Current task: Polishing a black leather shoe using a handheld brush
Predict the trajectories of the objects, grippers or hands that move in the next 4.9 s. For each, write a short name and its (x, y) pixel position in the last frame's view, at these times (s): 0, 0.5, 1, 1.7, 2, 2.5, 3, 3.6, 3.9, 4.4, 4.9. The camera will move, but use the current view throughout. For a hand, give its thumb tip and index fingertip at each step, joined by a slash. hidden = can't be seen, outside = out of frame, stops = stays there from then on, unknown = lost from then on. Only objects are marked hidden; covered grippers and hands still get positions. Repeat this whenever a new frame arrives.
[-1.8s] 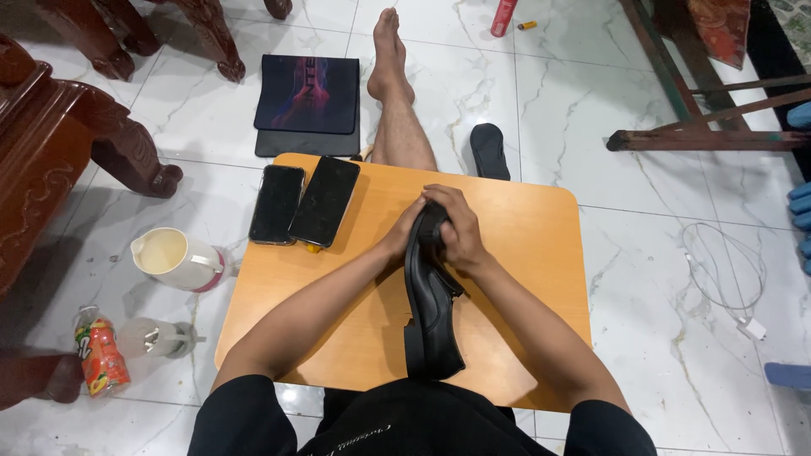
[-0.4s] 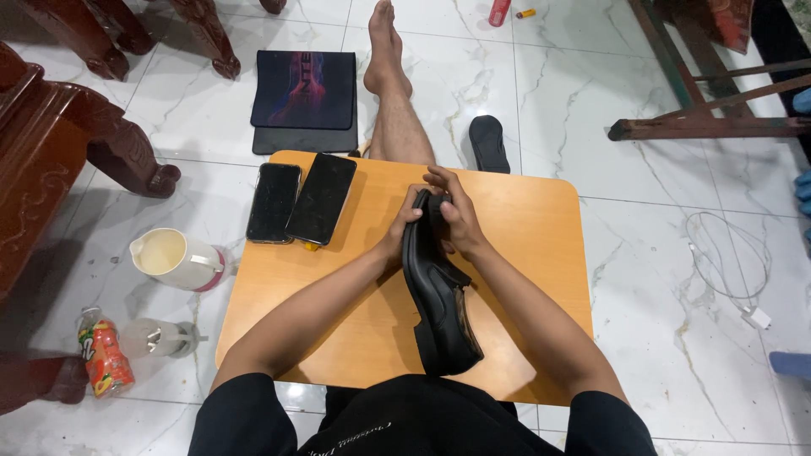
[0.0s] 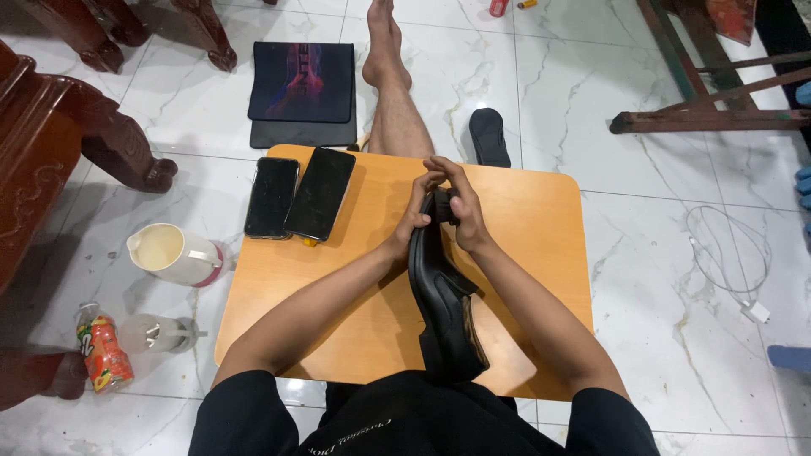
black leather shoe: (442, 293) (436, 297) (439, 304) (431, 272) (431, 270) (432, 267) (442, 269) (436, 262) (436, 262) (434, 252) (437, 254)
small black shoe brush: (445, 205) (447, 213) (479, 203) (454, 208) (451, 209) (450, 207) (445, 210) (457, 205) (461, 201) (449, 212) (453, 203)
left hand: (429, 215)/(441, 172) (426, 216)/(439, 174) (444, 244)/(454, 213) (423, 209)/(440, 186) (420, 209)/(436, 185) (419, 205)/(437, 185) (427, 201)/(435, 174) (417, 197)/(433, 188) (420, 195)/(434, 202) (409, 186)/(425, 194) (413, 189)/(428, 181)
right hand: (456, 198)/(434, 154) (455, 200)/(437, 161) (503, 182)/(471, 160) (464, 199)/(450, 162) (453, 201)/(457, 153) (441, 202)/(462, 146) (428, 200)/(454, 146) (453, 196)/(467, 144) (453, 193)/(469, 143) (437, 202)/(456, 148) (438, 193)/(465, 152)

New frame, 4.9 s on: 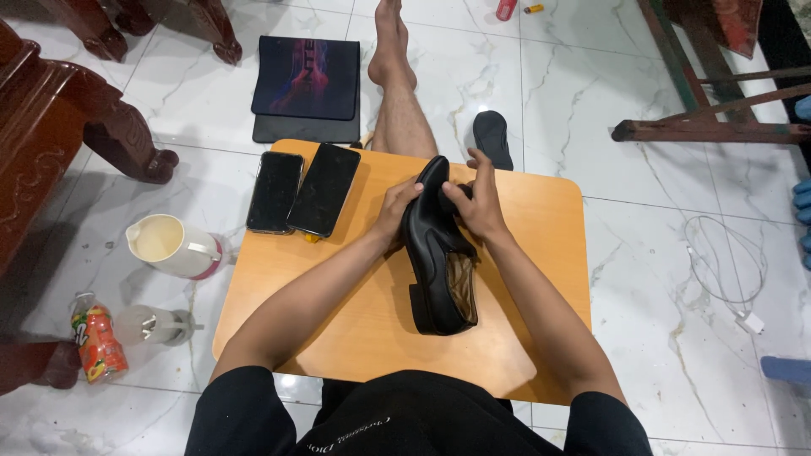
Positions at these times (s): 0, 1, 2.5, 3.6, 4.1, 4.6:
small black shoe brush: (456, 199) (443, 202) (445, 196) (443, 189) (456, 181) (454, 185)
left hand: (415, 183)/(430, 175) (419, 186)/(432, 166) (410, 178)/(423, 159) (408, 181)/(423, 163) (404, 180)/(424, 168) (404, 177)/(418, 170)
right hand: (441, 187)/(469, 147) (425, 208)/(456, 198) (442, 192)/(463, 195) (448, 178)/(463, 189) (466, 165)/(467, 183) (462, 170)/(466, 185)

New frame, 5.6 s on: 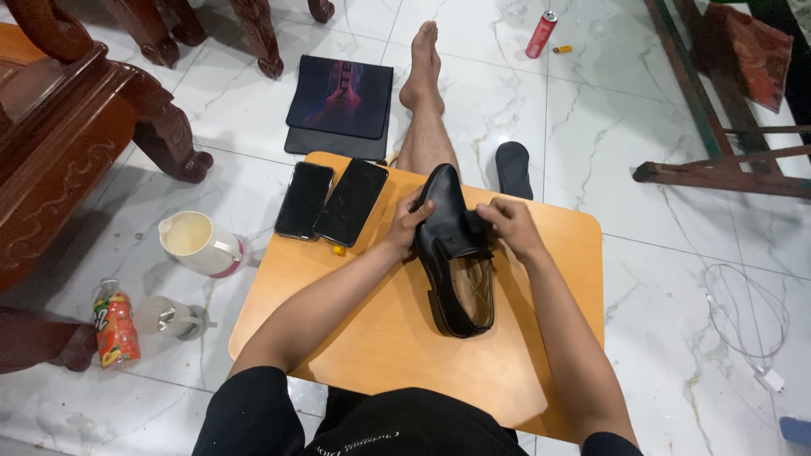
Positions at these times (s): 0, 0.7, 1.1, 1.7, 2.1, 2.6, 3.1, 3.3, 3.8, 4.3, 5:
black leather shoe: (454, 252) (451, 252) (453, 255) (459, 262) (467, 270) (466, 270) (466, 270) (465, 272) (453, 271) (432, 275) (428, 274)
small black shoe brush: (479, 222) (484, 230) (477, 226) (478, 233) (477, 241) (475, 240) (479, 225) (470, 235) (462, 232) (467, 213) (455, 228)
left hand: (431, 199)/(440, 186) (427, 198)/(436, 184) (421, 193)/(437, 193) (439, 196)/(450, 180) (453, 199)/(465, 182) (453, 197)/(464, 179) (455, 199)/(463, 179) (456, 202)/(463, 182) (449, 198)/(461, 182) (444, 201)/(462, 210) (440, 201)/(457, 208)
right hand: (487, 205)/(495, 222) (487, 212)/(496, 227) (476, 228)/(495, 234) (474, 236)/(498, 237) (466, 247)/(495, 239) (458, 254)/(490, 242) (457, 244)/(492, 232) (446, 251)/(477, 229) (433, 251)/(472, 233) (437, 239)/(475, 220) (424, 248)/(462, 224)

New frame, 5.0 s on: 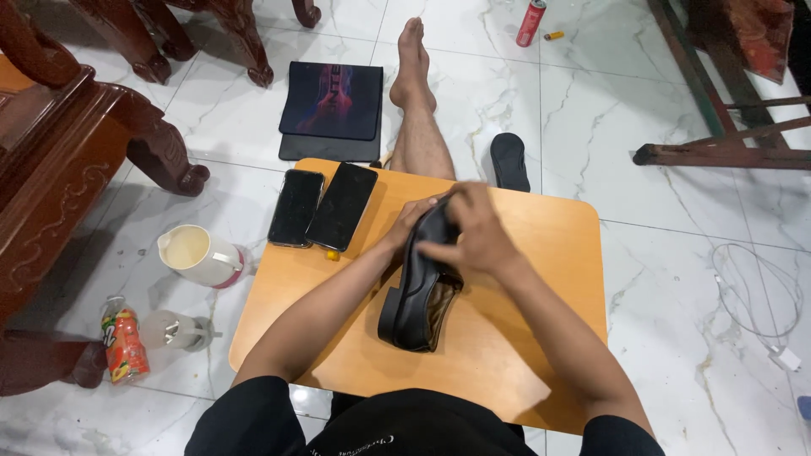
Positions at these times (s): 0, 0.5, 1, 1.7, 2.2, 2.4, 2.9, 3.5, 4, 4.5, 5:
small black shoe brush: (445, 225) (437, 235) (425, 288) (426, 291) (424, 280) (423, 276) hidden hidden hidden hidden hidden
right hand: (415, 247)/(452, 221) (410, 266)/(423, 214) (419, 312)/(405, 263) (422, 315)/(408, 267) (411, 332)/(400, 288) (409, 319)/(403, 273) (394, 369)/(376, 328) (402, 369)/(384, 324) (402, 322)/(398, 275) (398, 358)/(383, 318) (403, 318)/(397, 273)

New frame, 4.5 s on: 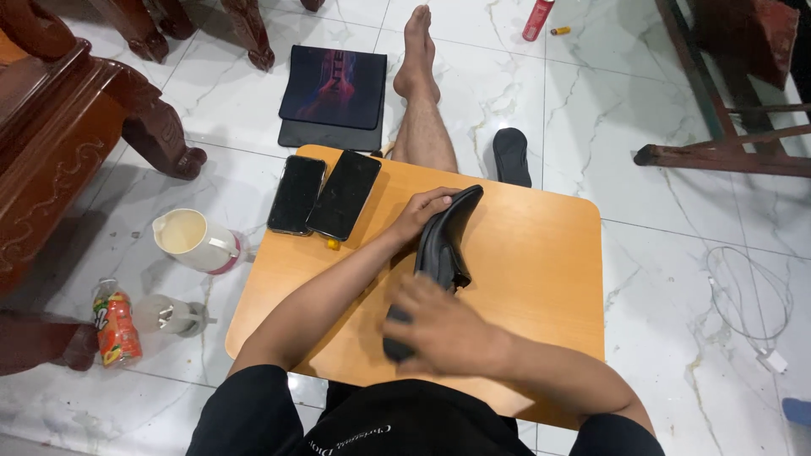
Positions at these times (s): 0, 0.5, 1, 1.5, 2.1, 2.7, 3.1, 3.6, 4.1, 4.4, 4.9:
black leather shoe: (437, 271) (427, 267) (427, 270) (426, 269) (437, 268) (435, 261) (441, 258) (442, 256) (443, 252) stops
small black shoe brush: hidden hidden (439, 234) (444, 227) (473, 185) (472, 186) (468, 184) (464, 187) (461, 194) (468, 194) (469, 199)
left hand: (448, 197)/(462, 191) (446, 198)/(461, 190) (445, 197)/(461, 192) (438, 192)/(456, 195) (433, 191)/(450, 187) (428, 193)/(443, 183) (426, 190)/(439, 178) (426, 187)/(440, 176) (436, 207)/(440, 180) (439, 212)/(439, 177) (440, 203)/(438, 178)
right hand: (400, 352)/(385, 312) (406, 312)/(401, 267) (411, 276)/(413, 228) (424, 253)/(439, 204) (455, 198)/(483, 176) (482, 179)/(481, 163) (468, 185)/(473, 167) (461, 196)/(470, 172) (453, 203)/(467, 177) (455, 208)/(469, 178) (458, 213)/(464, 181)

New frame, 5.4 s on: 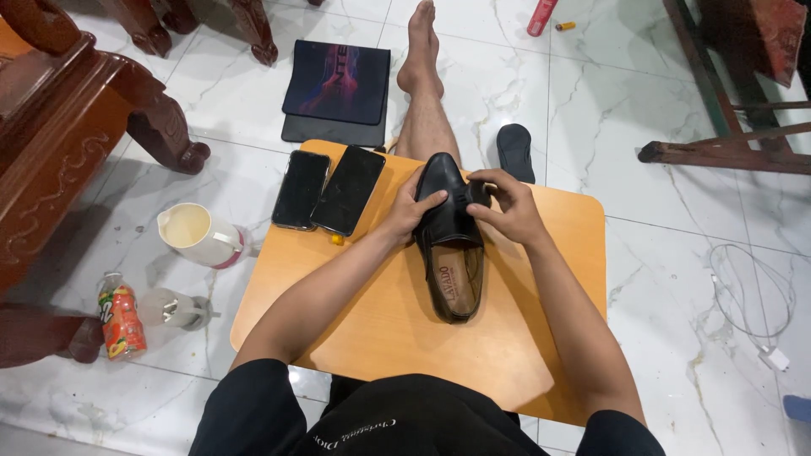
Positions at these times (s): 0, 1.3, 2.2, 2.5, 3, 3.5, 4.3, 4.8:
black leather shoe: (449, 238) (452, 228) (453, 229) (453, 231) (455, 245) (446, 256) stops
small black shoe brush: (478, 195) (477, 201) (479, 212) (483, 211) (471, 207) (474, 231) hidden hidden
left hand: (445, 193)/(442, 167) (438, 182)/(427, 158) (438, 183)/(429, 161) (438, 184)/(430, 162) (432, 171)/(446, 163) (429, 175)/(450, 181) (442, 172)/(463, 186) (441, 177)/(460, 185)
right hand: (469, 206)/(472, 178) (481, 204)/(476, 180) (468, 228)/(467, 193) (471, 227)/(470, 199) (454, 225)/(469, 191) (469, 248)/(460, 213) (471, 261)/(454, 230) (478, 264)/(458, 228)

